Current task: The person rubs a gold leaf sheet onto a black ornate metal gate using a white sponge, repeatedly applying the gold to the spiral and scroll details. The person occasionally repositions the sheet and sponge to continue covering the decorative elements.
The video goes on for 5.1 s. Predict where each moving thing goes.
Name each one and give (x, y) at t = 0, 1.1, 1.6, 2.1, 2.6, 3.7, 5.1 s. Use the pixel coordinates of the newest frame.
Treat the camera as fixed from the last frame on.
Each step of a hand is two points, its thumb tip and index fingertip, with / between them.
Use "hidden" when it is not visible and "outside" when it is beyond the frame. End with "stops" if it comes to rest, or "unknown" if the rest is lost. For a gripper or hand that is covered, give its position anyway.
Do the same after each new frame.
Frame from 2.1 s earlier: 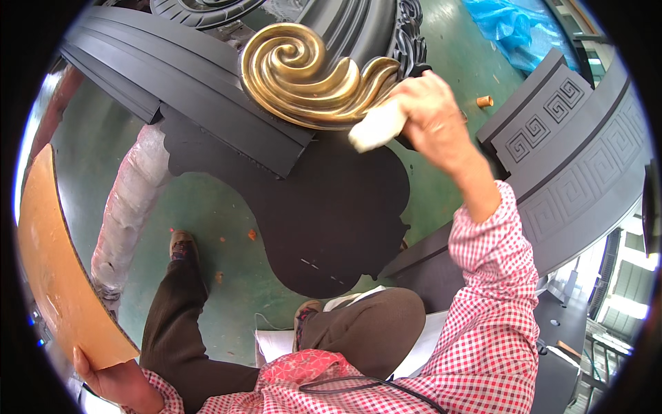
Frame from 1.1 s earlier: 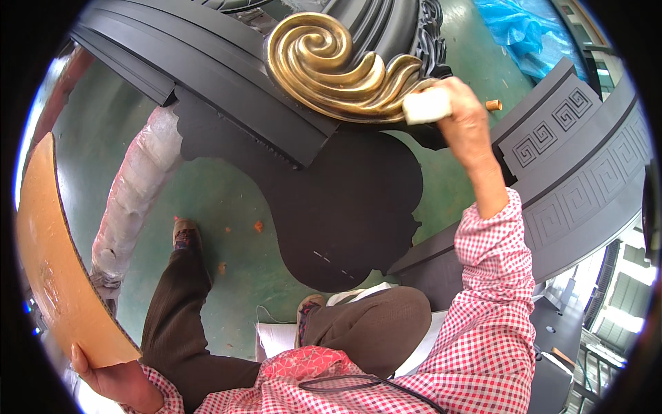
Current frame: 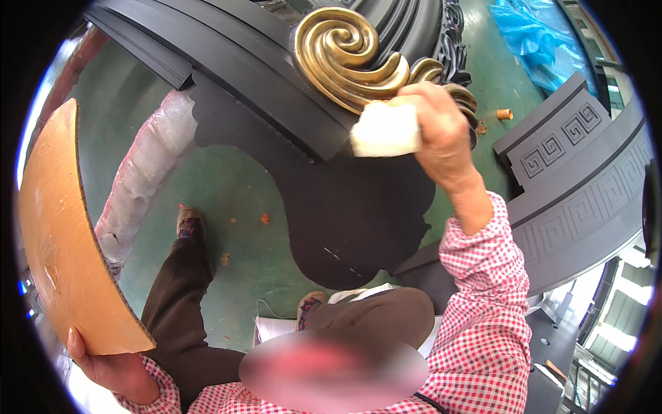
gold-coated cardboard sheet: (64, 242) (60, 256) (63, 251) (63, 252) (64, 248) (70, 241) (161, 184)
white sponge with gold-stained tip: (388, 129) (345, 126) (311, 50) (354, 54) (343, 88) (330, 58) (234, 87)
left hand: (77, 340)/(73, 298) (75, 346)/(71, 308) (72, 342)/(70, 304) (74, 342)/(71, 302) (72, 339)/(71, 298) (75, 341)/(73, 292) (168, 264)/(175, 223)
right hand: (406, 113)/(405, 102) (367, 105)/(369, 99) (329, 76)/(343, 58) (357, 74)/(369, 58) (366, 86)/(362, 71) (348, 65)/(362, 51) (219, 162)/(226, 124)

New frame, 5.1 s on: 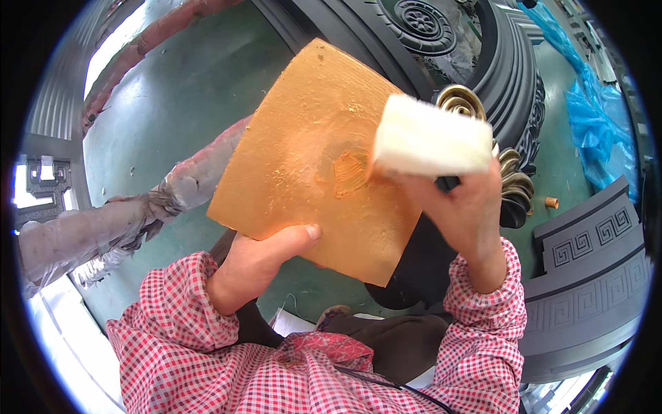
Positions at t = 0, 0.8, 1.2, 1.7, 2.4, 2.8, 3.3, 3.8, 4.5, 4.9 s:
gold-coated cardboard sheet: (326, 166) (291, 145) (284, 141) (269, 143) (259, 147) (263, 148) (262, 149) (259, 147) (256, 149) (253, 149)
white sponge with gold-stained tip: (429, 140) (449, 117) (450, 121) (477, 106) (477, 86) (464, 85) (458, 71) (439, 90) (485, 117) (467, 123)
left hand: (309, 226)/(318, 198) (253, 205)/(261, 163) (242, 197)/(249, 155) (202, 204)/(226, 166) (192, 210)/(213, 171) (192, 213)/(213, 170) (191, 212)/(214, 170) (188, 211)/(208, 171) unknown
right hand: (397, 176)/(418, 159) (465, 129)/(473, 126) (457, 140)/(472, 133) (473, 123)/(485, 121) (467, 106)/(482, 102) (464, 106)/(482, 104) (455, 93)/(469, 96) (446, 112)/(454, 102) (477, 137)/(483, 126) (466, 142)/(480, 136)

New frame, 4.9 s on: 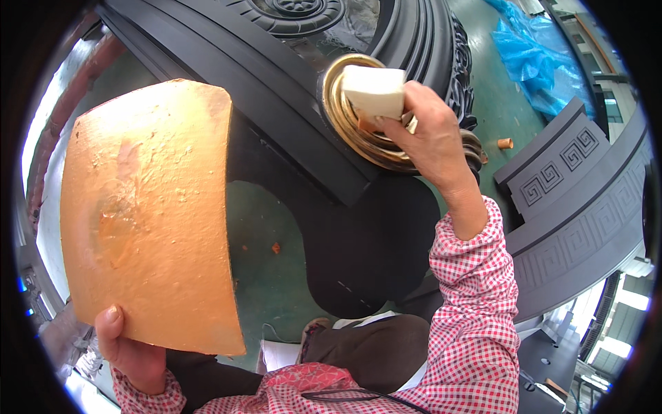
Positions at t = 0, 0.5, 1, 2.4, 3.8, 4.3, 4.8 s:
gold-coated cardboard sheet: (146, 217) (143, 217) (138, 213) (150, 201) (146, 206) stops
white sponge with gold-stained tip: (373, 95) (354, 98) (463, 89) (395, 114) (424, 96) (457, 111) (403, 141)
left hand: (107, 310)/(116, 258) (106, 308)/(115, 257) (101, 299)/(114, 252) (98, 275)/(113, 236) (97, 292)/(115, 253) (99, 297)/(114, 255) (100, 297)/(112, 255)
right hand: (379, 118)/(395, 105) (375, 103)/(381, 86) (449, 114)/(449, 98) (394, 133)/(415, 131) (409, 128)/(419, 119) (445, 134)/(449, 126) (416, 157)/(431, 153)

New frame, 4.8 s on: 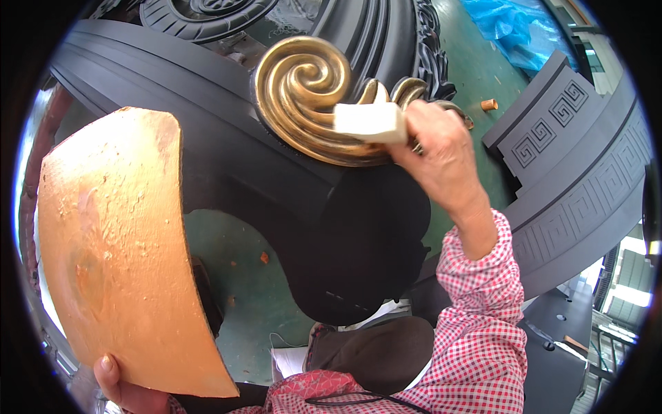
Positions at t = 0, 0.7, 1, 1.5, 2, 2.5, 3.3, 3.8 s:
gold-coated cardboard sheet: (116, 254) (120, 256) (119, 257) (119, 258) (118, 260) (125, 256) (116, 265) (121, 267)
white sponge with gold-stained tip: (371, 123) (382, 102) (451, 72) (373, 107) (390, 94) (329, 121) (402, 76) (314, 86)
right hand: (390, 139)/(407, 131) (393, 135)/(405, 129) (432, 105)/(424, 82) (370, 137)/(387, 124) (375, 121)/(388, 100) (354, 132)/(365, 116) (379, 114)/(398, 102) (333, 112)/(331, 82)

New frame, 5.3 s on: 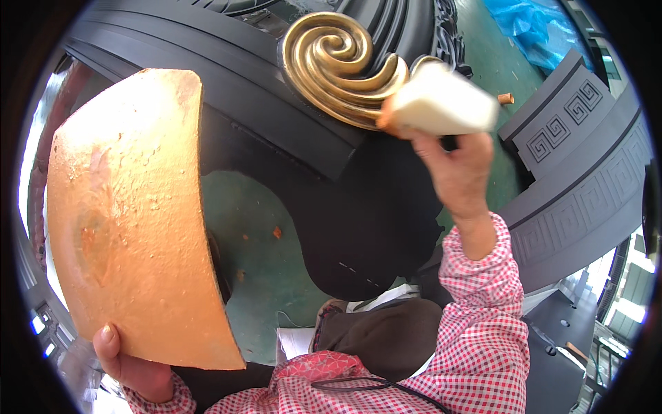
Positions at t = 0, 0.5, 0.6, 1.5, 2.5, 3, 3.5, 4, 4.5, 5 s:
gold-coated cardboard sheet: (130, 223) (141, 208) (141, 208) (192, 180) (271, 186) (246, 41) (372, 3) (376, 3) (383, 15) (376, 19)
white sponge with gold-stained tip: (439, 103) (388, 129) (418, 120) (409, 119) (336, 208) (545, 141) (532, 183) (501, 168) (496, 141) (530, 156)
left hand: (101, 328)/(107, 272) (107, 319)/(112, 258) (108, 317)/(112, 256) (141, 283)/(148, 220) (281, 264)/(278, 222) (246, 161)/(267, 144) (349, 37)/(352, 19) (346, 18)/(345, 5) (341, 28)/(344, 14) (327, 35)/(332, 17)
right hand: (412, 126)/(425, 104) (415, 132)/(426, 124) (436, 131)/(448, 125) (437, 125)/(454, 120) (353, 231)/(399, 221) (521, 151)/(523, 130) (515, 184)/(516, 180) (475, 170)/(492, 166) (488, 155)/(500, 158) (511, 160)/(519, 169)

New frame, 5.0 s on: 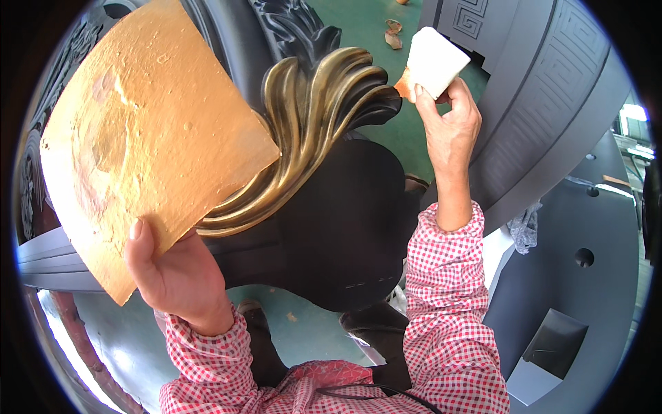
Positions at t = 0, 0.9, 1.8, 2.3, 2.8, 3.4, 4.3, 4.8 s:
gold-coated cardboard sheet: (145, 143) (149, 144) (154, 145) stops
white sponge with gold-stained tip: (431, 65) (447, 78) (413, 104) (402, 108) (441, 107) (415, 114) (434, 107) (442, 101)
left hand: (131, 230)/(125, 185) (131, 238)/(123, 188) (130, 238)/(120, 187) (131, 240)/(121, 188) (130, 246)/(121, 191) (133, 249)/(124, 192) stops
right hand: (411, 87)/(427, 89) (425, 96)/(434, 89) (383, 122)/(400, 110) (379, 125)/(394, 111) (406, 117)/(420, 108) (384, 127)/(393, 118) (403, 122)/(412, 115) (410, 117)/(424, 109)

